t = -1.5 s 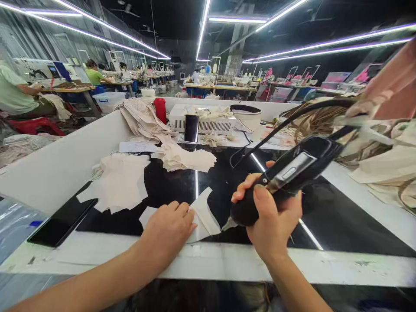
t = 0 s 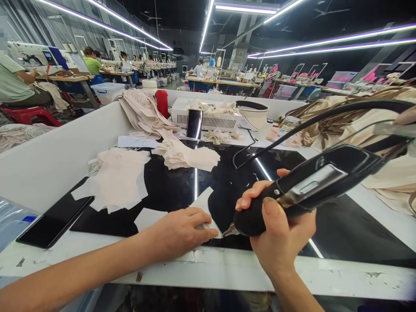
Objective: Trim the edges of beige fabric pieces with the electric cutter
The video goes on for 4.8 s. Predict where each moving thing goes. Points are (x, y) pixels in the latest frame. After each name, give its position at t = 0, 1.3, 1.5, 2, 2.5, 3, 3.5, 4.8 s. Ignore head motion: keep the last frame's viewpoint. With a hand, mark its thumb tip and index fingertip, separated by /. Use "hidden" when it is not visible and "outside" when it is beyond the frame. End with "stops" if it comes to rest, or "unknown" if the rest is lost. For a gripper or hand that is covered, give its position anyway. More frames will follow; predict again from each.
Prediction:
black electric cutter: hidden (279, 169) (271, 170) (275, 176) (259, 168) (244, 161) (242, 161) (239, 159)
beige fabric piece: (187, 221) (186, 218) (186, 219) (189, 225) (189, 225) (188, 228) (190, 233) (188, 243)
left hand: (207, 235)/(217, 234) (203, 235)/(217, 232) (203, 236)/(217, 234) (205, 246)/(207, 228) (201, 242)/(209, 229) (202, 242)/(211, 229) (204, 253)/(213, 232) (197, 230)/(207, 227)
right hand: (262, 194)/(281, 173) (246, 175)/(265, 161) (242, 175)/(256, 168) (244, 182)/(264, 164) (243, 181)/(262, 164) (236, 171)/(255, 158) (233, 171)/(252, 159) (241, 174)/(261, 159)

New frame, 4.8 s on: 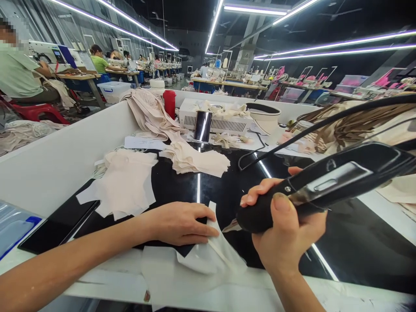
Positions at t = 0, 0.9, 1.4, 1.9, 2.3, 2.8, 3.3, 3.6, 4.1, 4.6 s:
beige fabric piece: (198, 256) (198, 253) (198, 255) (208, 254) (210, 254) (218, 244) (201, 178) (197, 137) (196, 159) (203, 161)
left hand: (208, 242)/(219, 239) (209, 243)/(219, 237) (209, 240)/(220, 231) (221, 238)/(220, 229) (219, 212)/(215, 215) (212, 207)/(199, 204) (196, 156)/(184, 158) (186, 140)/(187, 141) (170, 147)/(181, 147) (154, 152)/(152, 150)
right hand: (269, 188)/(289, 171) (255, 175)/(274, 162) (255, 172)/(273, 166) (331, 193)/(365, 175) (236, 215)/(236, 194) (205, 211)/(200, 213) (208, 173)/(206, 181) (222, 151)/(212, 143) (214, 166)/(203, 159) (203, 204)/(186, 198)

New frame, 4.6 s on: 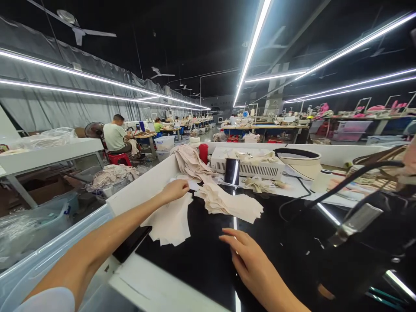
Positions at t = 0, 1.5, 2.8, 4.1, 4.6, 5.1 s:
black electric cutter: (367, 247) (367, 247) (367, 247) (340, 219) (321, 212) (314, 215)
beige fabric piece: (170, 218) (235, 294) (237, 297) (230, 283) (228, 283) (226, 282)
left hand: (192, 191)/(190, 189) (247, 246)/(234, 270) (250, 277)/(229, 280) outside outside outside
right hand: (237, 249)/(219, 239) (266, 285)/(254, 288) unknown

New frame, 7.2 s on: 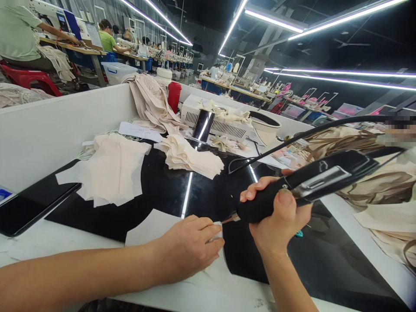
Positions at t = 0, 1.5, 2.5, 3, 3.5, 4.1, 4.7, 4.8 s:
black electric cutter: (306, 184) (330, 189) (334, 203) (332, 203) (342, 203) (334, 207) (331, 211) (332, 213)
beige fabric piece: (173, 237) (173, 220) (167, 220) (166, 219) (166, 217) (168, 215) (168, 219) (168, 219)
left hand: (218, 249)/(220, 243) (206, 218)/(207, 216) (221, 253)/(225, 239) (220, 249)/(225, 237) (218, 247)/(226, 236) (218, 245)/(227, 237) (223, 251)/(224, 247) (220, 249)/(222, 246)
right hand: (277, 184)/(285, 175) (286, 191)/(305, 178) (293, 201)/(308, 187) (291, 202)/(305, 187) (299, 198)/(308, 191) (289, 200)/(304, 193) (288, 206)/(305, 196) (287, 207)/(305, 196)

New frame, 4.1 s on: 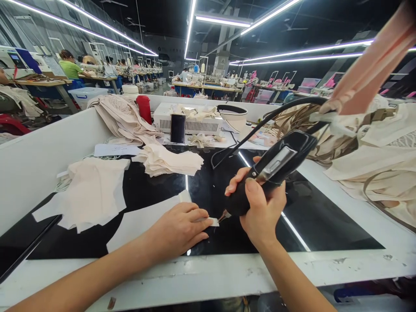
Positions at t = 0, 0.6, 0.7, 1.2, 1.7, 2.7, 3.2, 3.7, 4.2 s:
beige fabric piece: (156, 222) (156, 225) (157, 226) (158, 225) (161, 226) (162, 227) (161, 227) (162, 228) (166, 222)
left hand: (207, 235)/(215, 225) (211, 239)/(213, 235) (209, 238)/(211, 235) (204, 233)/(208, 228) (205, 235)/(204, 233) (207, 236)/(205, 234) (207, 235)/(204, 233) (207, 236)/(202, 235) (194, 214)/(196, 217)

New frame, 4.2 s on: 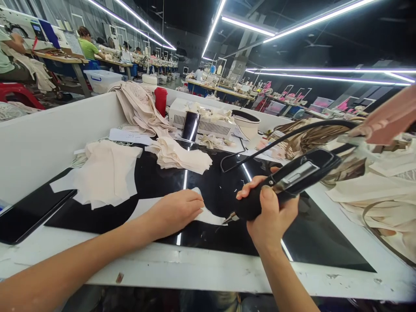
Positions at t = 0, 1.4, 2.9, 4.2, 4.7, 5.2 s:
black electric cutter: (286, 182) (272, 170) (258, 166) (269, 173) (279, 170) (278, 186)
beige fabric piece: (172, 212) (186, 222) (183, 228) (181, 234) (176, 223) (176, 222)
left hand: (201, 209)/(202, 213) (202, 222)/(207, 211) (201, 224)/(201, 211) (195, 220)/(195, 216) (186, 215)/(195, 221) (188, 202)/(200, 205)
right hand: (258, 183)/(272, 173) (250, 171)/(258, 172) (238, 169)/(246, 167) (243, 177)/(254, 174) (242, 172)/(263, 170) (246, 187)/(268, 176)

